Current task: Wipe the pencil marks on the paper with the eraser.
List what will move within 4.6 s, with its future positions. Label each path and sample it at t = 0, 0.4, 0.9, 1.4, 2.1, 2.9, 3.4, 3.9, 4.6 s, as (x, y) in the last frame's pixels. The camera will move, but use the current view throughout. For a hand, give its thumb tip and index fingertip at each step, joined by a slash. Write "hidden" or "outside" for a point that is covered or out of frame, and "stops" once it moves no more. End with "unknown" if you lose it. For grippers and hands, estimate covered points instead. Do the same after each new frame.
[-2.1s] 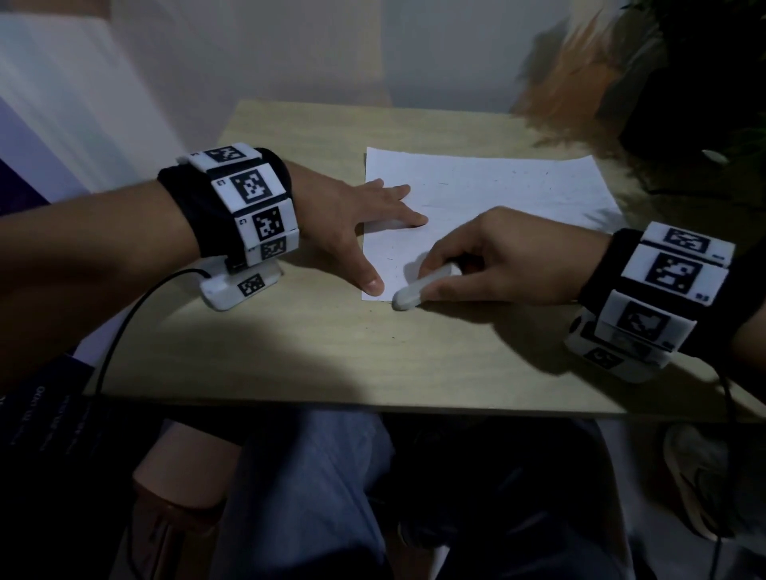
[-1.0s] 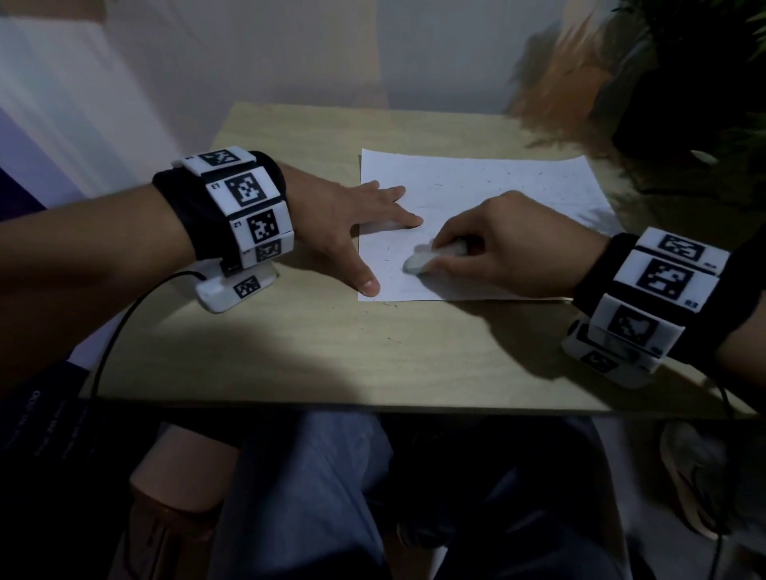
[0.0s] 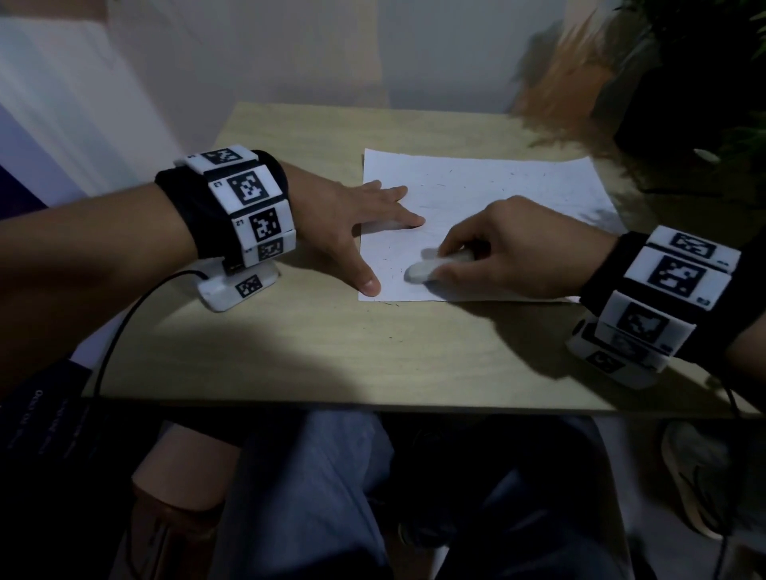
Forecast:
white oblong eraser: (436, 265) (443, 255) (437, 287) (450, 246) (442, 248) (433, 281) (449, 246) (440, 278) (446, 280)
right hand: (424, 268)/(449, 269) (430, 262)/(457, 260) (438, 293)/(440, 282) (437, 251)/(457, 242) (432, 253)/(447, 246) (426, 287)/(447, 276) (442, 242)/(451, 242) (440, 277)/(449, 273) (449, 285)/(460, 276)

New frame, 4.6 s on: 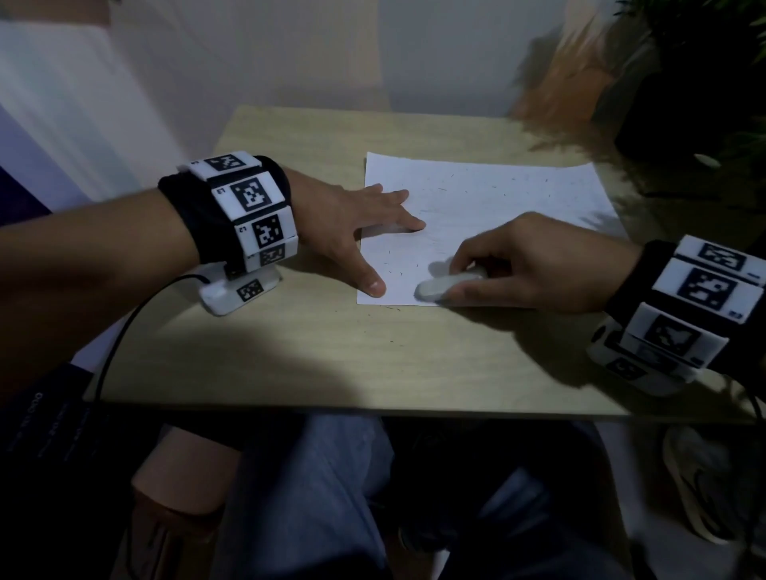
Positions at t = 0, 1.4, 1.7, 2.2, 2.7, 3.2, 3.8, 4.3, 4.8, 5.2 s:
white oblong eraser: (448, 285) (465, 252) (463, 253) (437, 290) (451, 255) (440, 272) (436, 292) (457, 254) (443, 288) (441, 294)
right hand: (450, 289)/(461, 280) (462, 259)/(464, 245) (452, 257)/(466, 252) (434, 296)/(441, 283) (433, 259)/(454, 253) (436, 273)/(444, 266) (435, 292)/(441, 289) (444, 256)/(455, 254) (436, 289)/(447, 283) (440, 293)/(448, 288)

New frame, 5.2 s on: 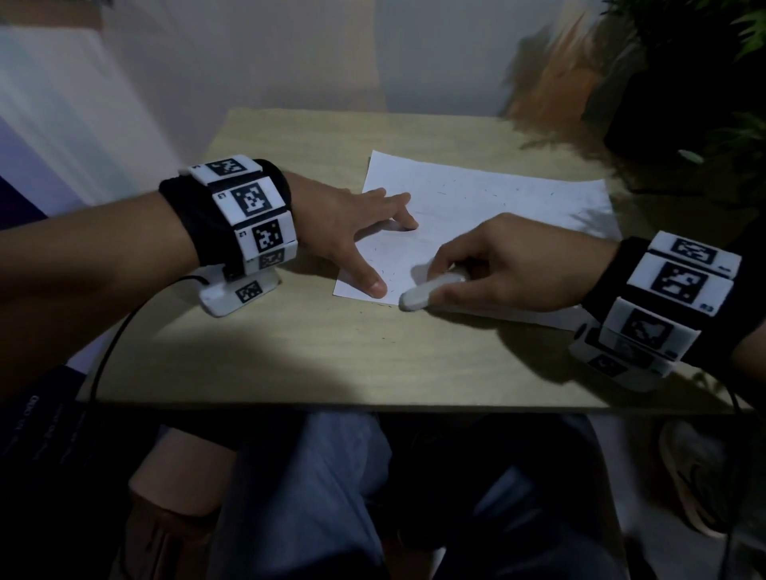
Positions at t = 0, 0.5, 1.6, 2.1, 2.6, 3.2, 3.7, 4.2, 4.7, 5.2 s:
white oblong eraser: (431, 291) (442, 269) (441, 272) (443, 258) (440, 278) (454, 253) (441, 283) (449, 257) (454, 256) (446, 275)
left hand: (386, 290)/(414, 221) (384, 292)/(413, 224) (388, 286)/(414, 216) (386, 282)/(412, 211) (384, 282)/(412, 212) (383, 282)/(412, 211) (382, 284)/(412, 213) (393, 279)/(425, 231) stops
right hand: (429, 289)/(438, 285) (434, 276)/(444, 268) (435, 279)/(438, 263) (431, 258)/(445, 255) (433, 286)/(439, 273) (441, 263)/(457, 251) (436, 291)/(447, 279) (435, 261)/(458, 250) (441, 261)/(453, 251) (444, 270)/(452, 267)

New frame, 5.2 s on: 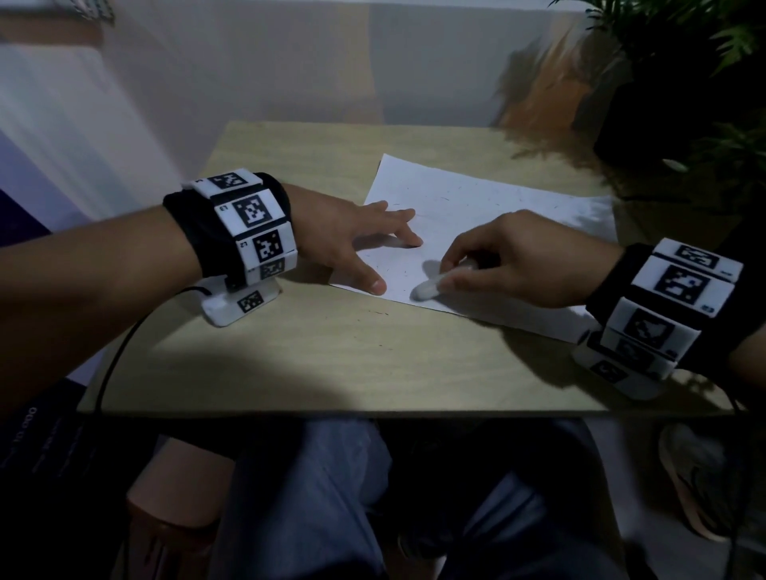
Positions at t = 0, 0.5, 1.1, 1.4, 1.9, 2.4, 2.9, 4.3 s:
white oblong eraser: (442, 282) (447, 253) (440, 253) (446, 249) (441, 289) (456, 266) (447, 288) (437, 249)
left hand: (386, 293)/(418, 243) (387, 294)/(418, 242) (386, 293)/(418, 241) (385, 293)/(417, 242) (384, 292)/(418, 241) (387, 292)/(419, 242) (387, 287)/(416, 237) (384, 276)/(406, 219)
right hand: (440, 278)/(448, 274) (431, 251)/(448, 249) (422, 259)/(449, 252) (424, 255)/(455, 247) (439, 295)/(454, 282) (443, 273)/(465, 262) (448, 288)/(456, 282) (413, 251)/(443, 247)

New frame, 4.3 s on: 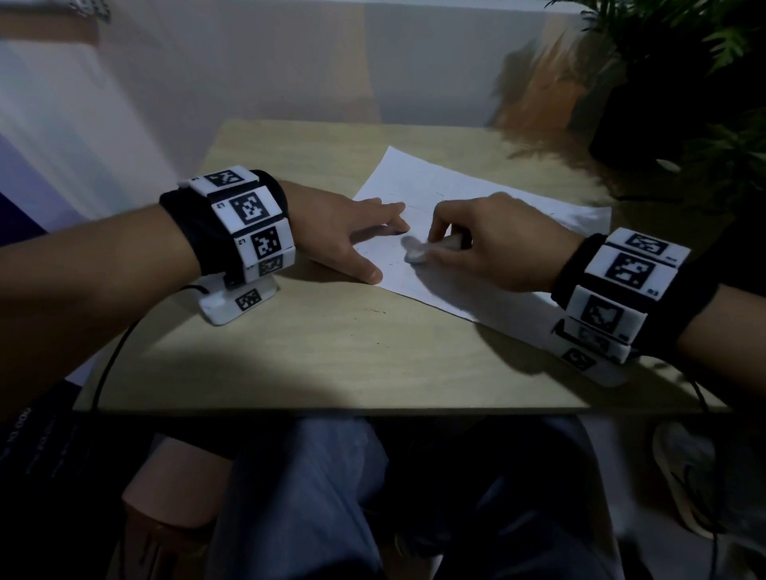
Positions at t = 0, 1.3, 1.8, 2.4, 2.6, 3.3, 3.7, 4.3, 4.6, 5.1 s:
white oblong eraser: (433, 248) (442, 253) (428, 280) (436, 279) (451, 253) (445, 253) (456, 255) (446, 245) (446, 247) (438, 264)
left hand: (381, 275)/(403, 218) (378, 275)/(401, 218) (379, 275)/(402, 218) (380, 275)/(402, 218) (379, 275)/(403, 217) (385, 279)/(404, 219) (375, 254)/(416, 227) (380, 260)/(416, 231) stops
right hand: (410, 250)/(439, 246) (421, 254)/(444, 250) (418, 285)/(434, 276) (427, 284)/(440, 275) (430, 259)/(453, 249) (424, 259)/(449, 251) (446, 257)/(459, 244) (427, 250)/(457, 242) (426, 254)/(456, 243) (423, 269)/(451, 257)

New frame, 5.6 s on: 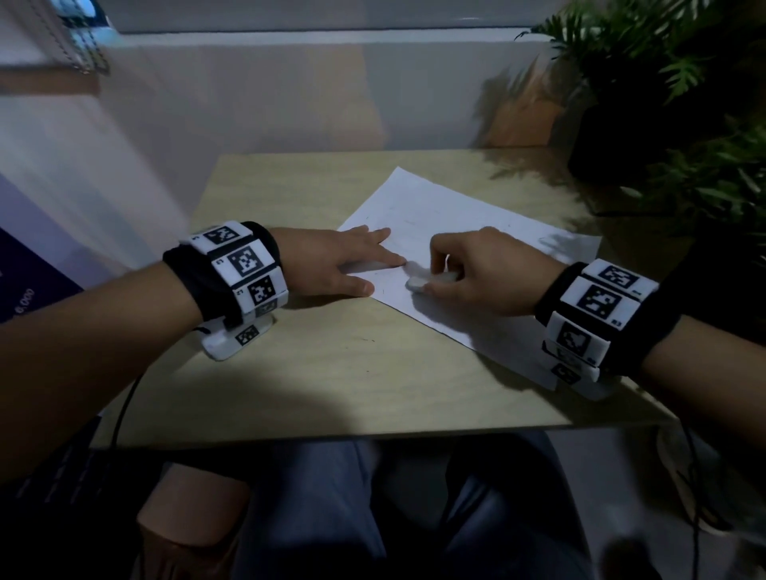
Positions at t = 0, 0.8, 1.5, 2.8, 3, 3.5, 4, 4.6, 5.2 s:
white oblong eraser: (432, 280) (429, 284) (423, 296) (441, 278) (429, 299) (421, 284) (446, 280) (447, 289) (445, 302)
right hand: (414, 286)/(441, 274) (410, 292)/(441, 279) (410, 301)/(437, 286) (427, 285)/(450, 275) (420, 299)/(437, 292) (411, 290)/(432, 280) (434, 286)/(459, 277) (437, 296)/(457, 284) (436, 304)/(457, 297)

